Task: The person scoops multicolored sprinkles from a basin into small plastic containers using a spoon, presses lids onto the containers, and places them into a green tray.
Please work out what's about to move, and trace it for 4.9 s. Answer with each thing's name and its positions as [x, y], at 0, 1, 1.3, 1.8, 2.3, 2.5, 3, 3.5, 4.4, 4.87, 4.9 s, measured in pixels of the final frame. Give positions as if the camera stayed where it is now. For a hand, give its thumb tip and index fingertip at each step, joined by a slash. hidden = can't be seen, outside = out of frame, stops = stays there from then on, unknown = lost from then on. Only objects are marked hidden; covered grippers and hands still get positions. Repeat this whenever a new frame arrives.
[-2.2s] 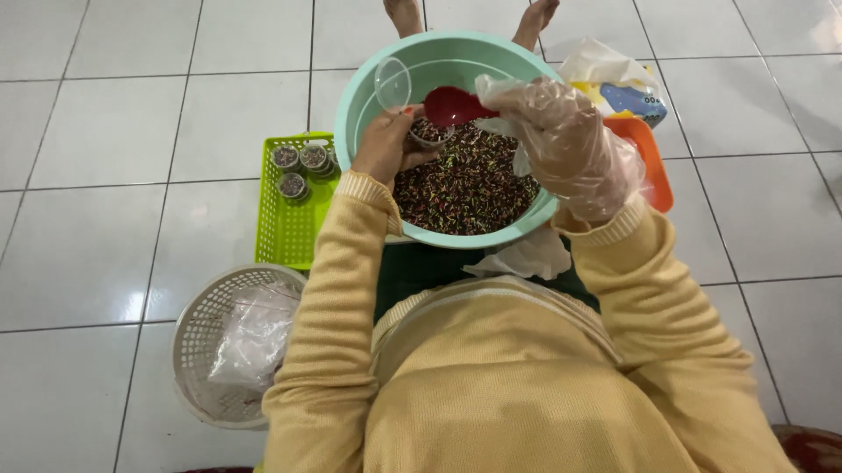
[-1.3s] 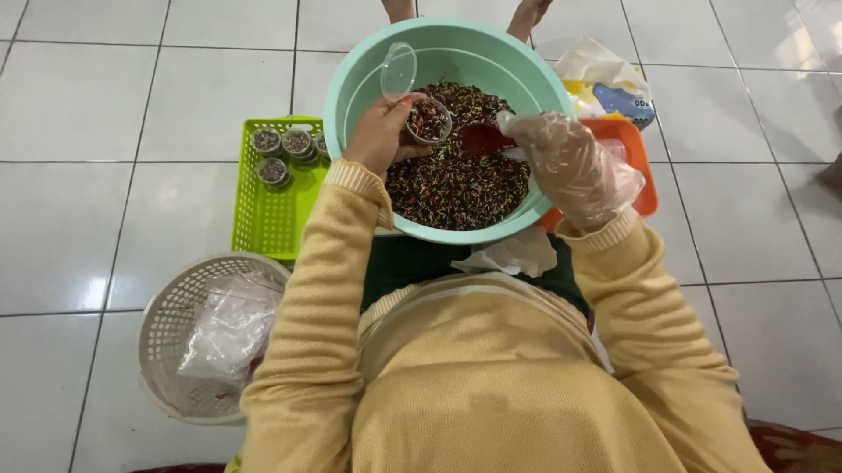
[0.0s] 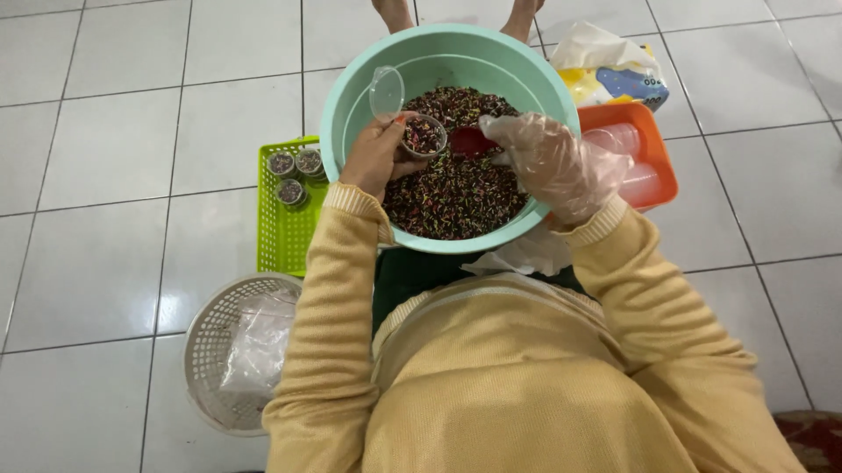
red plastic spoon: [476, 141] [478, 120] [475, 142] [450, 116] [475, 144] [476, 145] [447, 113] [473, 141] [478, 119] stops
right hand: [515, 112]/[495, 122] [510, 105]/[487, 106] [509, 134]/[494, 128] [512, 98]/[502, 91] [506, 125]/[484, 129] [520, 123]/[501, 121] [495, 116]/[496, 96] [524, 162]/[507, 121] [514, 100]/[519, 116] [522, 106]/[508, 119] [521, 102]/[510, 114]

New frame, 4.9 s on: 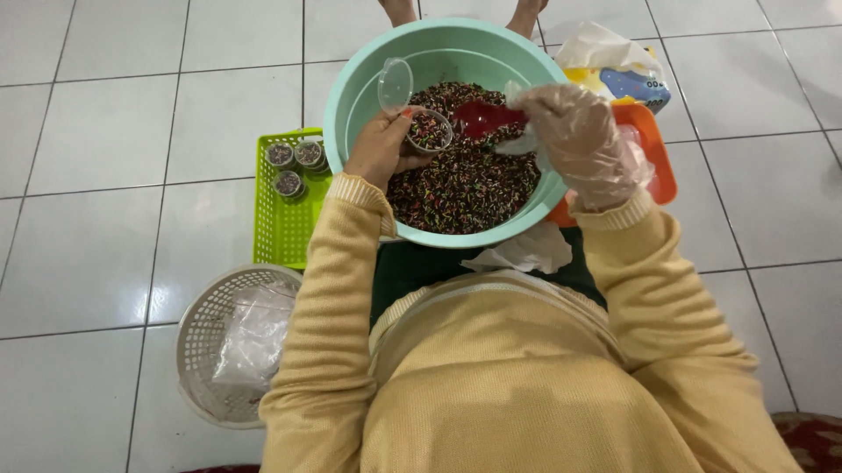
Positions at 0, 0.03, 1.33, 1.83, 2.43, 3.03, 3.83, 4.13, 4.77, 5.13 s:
red plastic spoon: [489, 118] [491, 113] [488, 104] [453, 118] [482, 142] [462, 109] [481, 132] [466, 105] [488, 128] [489, 157]
small clear lidded container: [429, 131] [429, 132] [429, 134] [431, 138] [429, 136] [428, 137] [427, 134] [427, 135] [432, 128] [455, 126]
left hand: [410, 111]/[424, 110] [410, 111]/[425, 111] [412, 114]/[427, 113] [415, 112]/[428, 114] [408, 114]/[426, 113] [415, 113]/[427, 115] [404, 111]/[421, 111] [410, 113]/[425, 113] [409, 108]/[429, 107] [454, 152]/[456, 111]
right hand: [529, 103]/[514, 115] [528, 99]/[517, 110] [528, 95]/[516, 100] [503, 112]/[511, 113] [506, 115]/[490, 123] [513, 104]/[498, 96] [505, 93]/[492, 100] [511, 96]/[495, 100] [522, 102]/[506, 98] [511, 138]/[514, 109]

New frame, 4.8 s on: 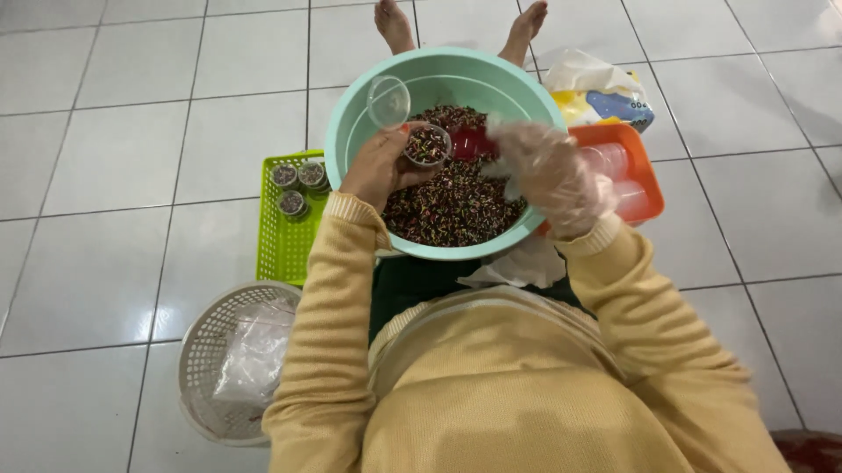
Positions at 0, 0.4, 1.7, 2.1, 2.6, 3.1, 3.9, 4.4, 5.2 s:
red plastic spoon: [476, 145] [469, 168] stops
small clear lidded container: [426, 146] [450, 140] [507, 264] [509, 270] [511, 270] [514, 275] [504, 266] [511, 270] [514, 277]
left hand: [405, 127]/[424, 126] [446, 167]/[448, 130] [484, 264]/[499, 219] [495, 276]/[497, 233] [497, 275]/[496, 238] [500, 276]/[497, 252] [497, 271]/[481, 246] [503, 275]/[494, 241] [508, 279]/[492, 248]
right hand: [509, 120]/[495, 117] [500, 154]/[503, 127] [520, 286]/[509, 278] [571, 275]/[569, 272] [541, 275]/[540, 250] [530, 284]/[529, 255] [531, 282]/[532, 269] [529, 279]/[537, 281] [543, 266]/[536, 263]

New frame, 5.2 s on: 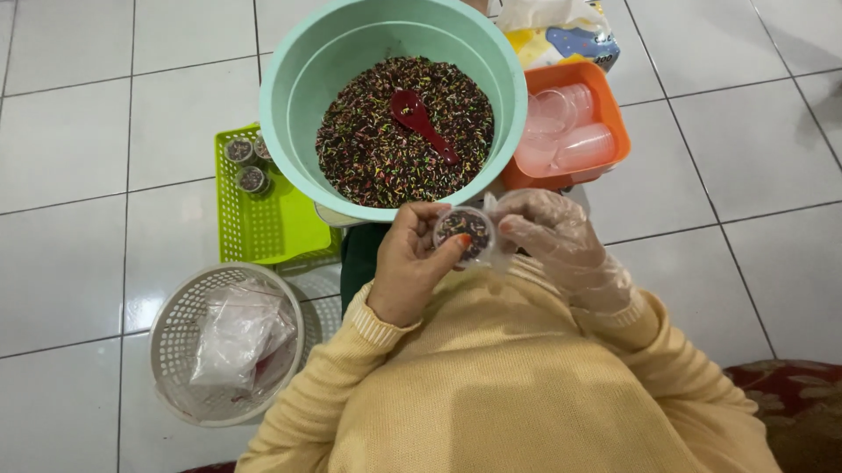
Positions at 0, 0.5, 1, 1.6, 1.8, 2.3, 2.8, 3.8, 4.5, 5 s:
small clear lidded container: [464, 235] [476, 256] [484, 272] [437, 226] [283, 180] [226, 193] [248, 173] stops
small clear lidded container: hidden hidden hidden hidden hidden hidden hidden hidden [575, 110] [479, 129]
left hand: [464, 238]/[447, 207] [481, 254]/[469, 224] [481, 266]/[463, 246] [415, 224]/[419, 205] [275, 178]/[277, 167] [228, 200]/[225, 203] [249, 191]/[245, 195] [235, 200]/[224, 200] [190, 177]/[169, 169] [450, 138]/[434, 64]
right hand: [497, 220]/[490, 219] [490, 237]/[482, 227] [491, 242]/[487, 246] [500, 226]/[484, 212] [512, 231]/[498, 222] [524, 215]/[514, 219] [528, 217]/[515, 218] [567, 136]/[577, 117] [599, 92]/[615, 98] [504, 119]/[510, 103]

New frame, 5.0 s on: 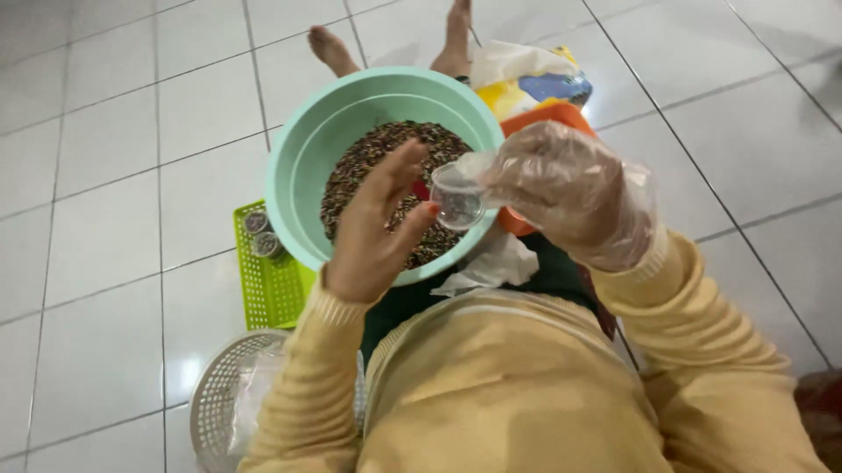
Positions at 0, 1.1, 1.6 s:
red plastic spoon: [422, 192] [424, 159] [410, 167]
small clear lidded container: [458, 201] [345, 149] [349, 150]
left hand: [436, 205]/[414, 141] [316, 113]/[344, 114] [321, 118]/[341, 121]
right hand: [480, 190]/[483, 175] [465, 121]/[472, 132] [444, 131]/[444, 136]

